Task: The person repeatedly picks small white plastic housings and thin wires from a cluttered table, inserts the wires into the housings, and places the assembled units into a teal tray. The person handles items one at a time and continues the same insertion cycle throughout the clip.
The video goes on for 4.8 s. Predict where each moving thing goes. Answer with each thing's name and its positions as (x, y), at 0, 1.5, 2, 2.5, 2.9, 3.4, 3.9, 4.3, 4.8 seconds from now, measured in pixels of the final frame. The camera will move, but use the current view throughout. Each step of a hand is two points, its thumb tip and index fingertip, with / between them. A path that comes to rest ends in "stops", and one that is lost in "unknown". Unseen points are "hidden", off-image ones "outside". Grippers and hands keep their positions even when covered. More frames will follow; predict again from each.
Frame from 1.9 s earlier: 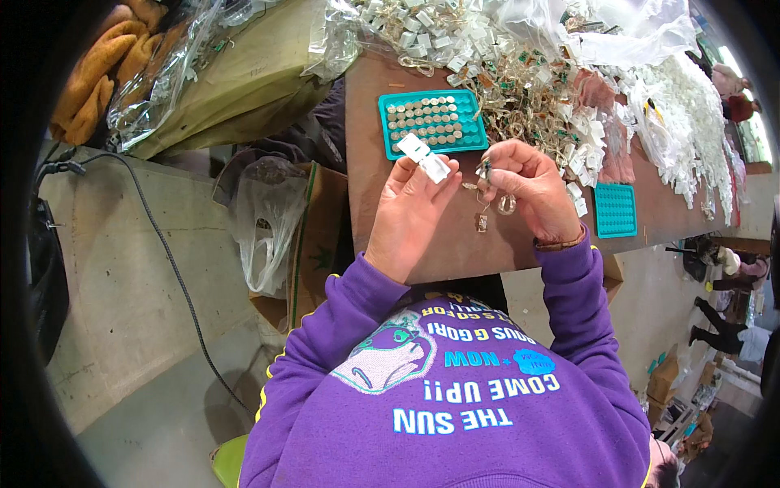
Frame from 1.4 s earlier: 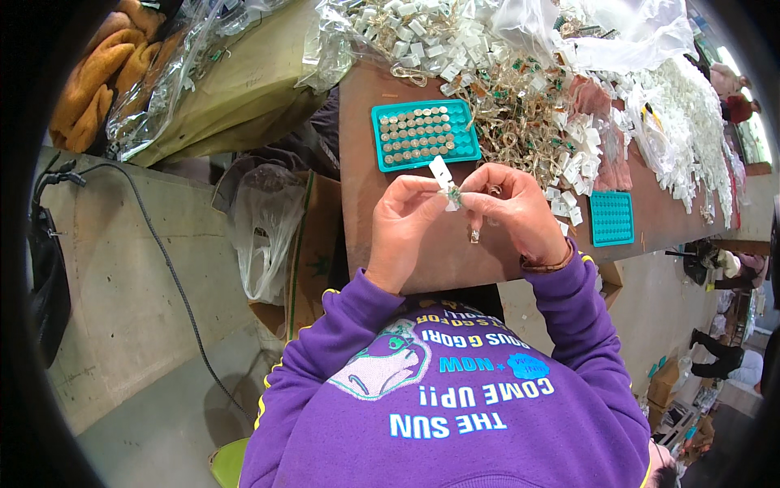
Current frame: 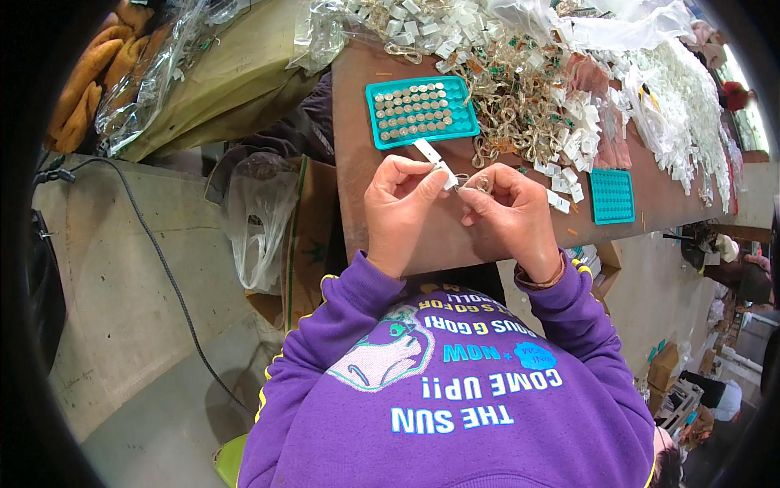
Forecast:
white hinged plastic housing: (436, 163) (434, 163) (428, 161) (423, 152) (420, 153) (420, 150) (421, 146) (425, 145) (426, 142)
small circuit board with LED wire: (462, 181) (456, 177) (455, 177) (444, 182) (439, 179) stops
silver button battery: hidden hidden hidden hidden hidden hidden (442, 91) (438, 140) (426, 153)
left hand: (443, 175)/(429, 171) (441, 180)/(427, 173) (431, 175)/(419, 170) (415, 162)/(416, 159) (409, 160)/(411, 154) (407, 158)/(411, 150) (409, 157)/(415, 148) (412, 156)/(417, 145) (416, 157)/(420, 147)
right hand: (462, 192)/(467, 194) (460, 192)/(464, 186) (452, 192)/(456, 190) (448, 188)/(448, 176) (457, 116)/(460, 109) (463, 88)/(467, 85) (448, 89)/(445, 82) (454, 137)/(456, 128) (440, 159)/(439, 147)

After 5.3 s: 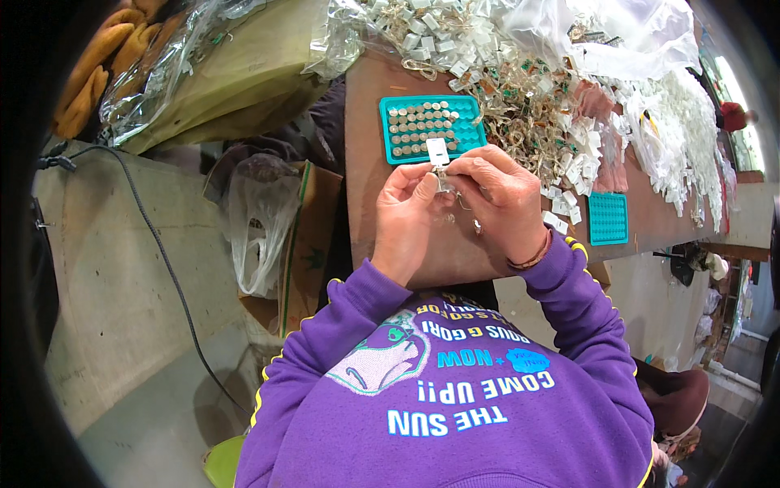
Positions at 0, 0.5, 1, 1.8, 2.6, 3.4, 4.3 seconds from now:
white hinged plastic housing: (439, 161) (447, 168) (448, 168) (434, 164) (437, 164) (435, 160) (464, 188)
silver button battery: hidden hidden hidden (456, 140) (451, 156) (435, 174) hidden
left hand: (428, 174)/(434, 164) (435, 179)/(439, 169) (436, 180)/(441, 169) (419, 174)/(427, 163) (424, 173)/(430, 163) (423, 175)/(429, 164) (446, 185)/(463, 174)
right hand: (456, 177)/(456, 166) (464, 183)/(463, 175) (464, 192)/(457, 180) (466, 140)/(467, 130) (462, 158)/(469, 153) (457, 187)/(449, 164) (464, 204)/(467, 177)

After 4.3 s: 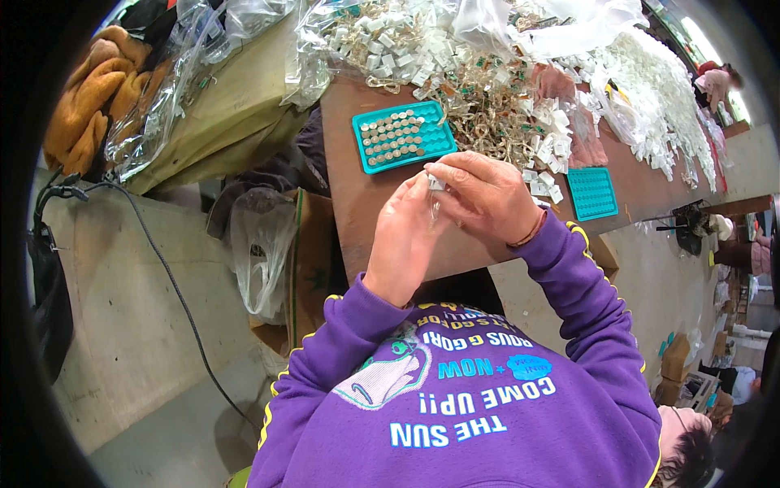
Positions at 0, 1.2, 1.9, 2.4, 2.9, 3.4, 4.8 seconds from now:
white hinged plastic housing: (435, 182) (393, 164) (395, 159) (392, 162) (359, 164) (305, 189) (422, 164)
small circuit board with LED wire: (435, 209) (417, 194) (425, 183) (414, 192) (376, 184) (335, 214) (441, 190)
small circuit board with LED wire: hidden (456, 212) (444, 191) (450, 201) stops
left hand: (418, 182)/(434, 171) (374, 169)/(384, 160) (374, 166)/(385, 150) (374, 170)/(378, 152) (352, 177)/(341, 160) (296, 198)/(300, 187) (332, 187)/(409, 154)
right hand: (438, 196)/(434, 170) (453, 196)/(451, 183) (411, 259)/(400, 221) (402, 275)/(391, 217) (441, 251)/(437, 235) (527, 198)/(519, 186) (395, 241)/(385, 223)

